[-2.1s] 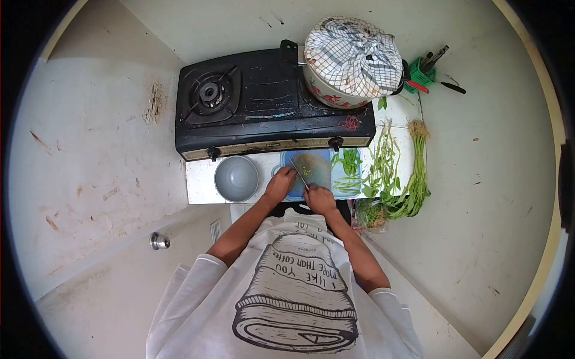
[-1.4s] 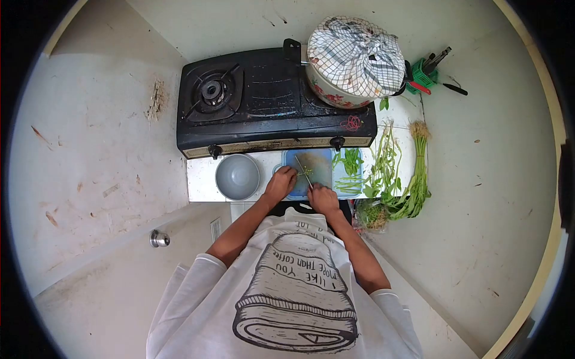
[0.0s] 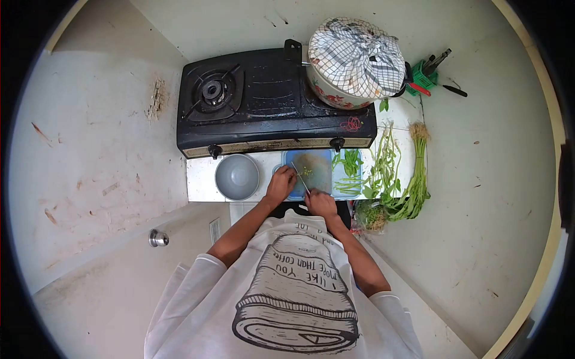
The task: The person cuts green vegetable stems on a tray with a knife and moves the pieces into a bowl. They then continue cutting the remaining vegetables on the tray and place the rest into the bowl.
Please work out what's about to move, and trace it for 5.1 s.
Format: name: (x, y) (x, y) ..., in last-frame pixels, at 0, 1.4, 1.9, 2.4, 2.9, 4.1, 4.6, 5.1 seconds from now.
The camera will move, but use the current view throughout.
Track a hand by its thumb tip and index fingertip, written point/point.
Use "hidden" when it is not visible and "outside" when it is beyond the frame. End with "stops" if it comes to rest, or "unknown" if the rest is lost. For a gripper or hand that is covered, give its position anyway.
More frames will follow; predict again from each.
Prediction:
kitchen knife: (304, 183) (304, 184) (301, 177) (303, 182) (304, 180) (307, 183) (314, 173) (314, 175)
green vegetable stem: (302, 172) (306, 171) (306, 171) (306, 171) (306, 171) (306, 171) (301, 160) (307, 162)
left hand: (294, 178)/(294, 175) (291, 180)/(292, 173) (285, 176)/(286, 170) (286, 178)/(287, 172) (287, 175)/(288, 169) (283, 168)/(284, 163) (281, 167)/(283, 162) (300, 180)/(307, 168)
right hand: (306, 195)/(314, 196) (305, 195)/(313, 196) (303, 188)/(312, 188) (306, 195)/(315, 196) (307, 193)/(315, 193) (311, 195)/(321, 194) (317, 181)/(326, 181) (319, 188)/(325, 186)

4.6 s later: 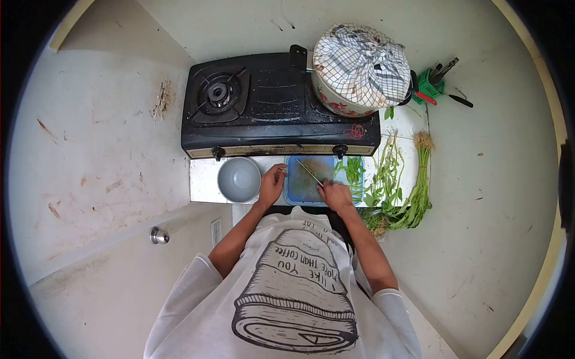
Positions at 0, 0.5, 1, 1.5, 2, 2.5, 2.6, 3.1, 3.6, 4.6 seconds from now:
kitchen knife: (315, 179) (315, 182) (327, 194) (357, 221) (360, 229) (363, 225) (362, 223) (372, 217) (369, 177) (317, 188)
green vegetable stem: hidden hidden hidden hidden (354, 195) (353, 192) (353, 190) (355, 194) (343, 195) (296, 180)
left hand: (283, 172)/(285, 167) (301, 186)/(309, 174) (309, 184)/(316, 171) (344, 192)/(349, 186) (345, 198)/(349, 192) (347, 192)/(346, 190) (346, 192)/(345, 190) (346, 196)/(349, 191) (332, 200)/(335, 195) (287, 185)/(290, 181)
right hand: (319, 187)/(327, 187) (319, 195)/(326, 192) (328, 209)/(335, 210) (352, 230)/(354, 239) (354, 238)/(354, 245) (357, 233)/(357, 240) (357, 233)/(357, 239) (363, 225)/(360, 230) (356, 188)/(359, 195) (320, 200)/(328, 203)

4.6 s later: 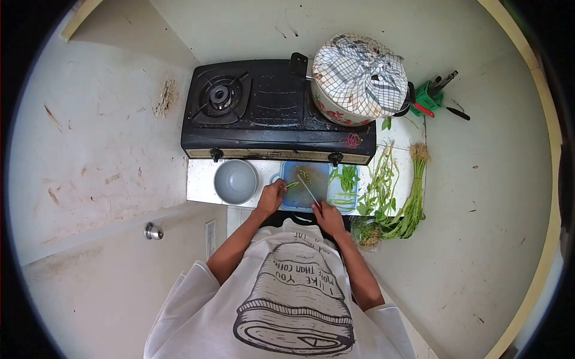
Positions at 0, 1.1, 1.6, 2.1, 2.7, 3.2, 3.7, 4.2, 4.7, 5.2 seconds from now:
kitchen knife: (311, 194) (305, 197) (303, 194) (303, 195) (304, 196) (300, 196) (302, 196) (296, 194) (302, 196) (296, 196)
right hand: (313, 206)/(321, 209) (308, 211)/(318, 211) (305, 205)/(315, 207) (307, 207)/(316, 207) (309, 208)/(318, 209) (302, 206)/(312, 207) (306, 207)/(315, 208) (298, 205)/(308, 205) (304, 208)/(313, 208) (298, 207)/(308, 207)

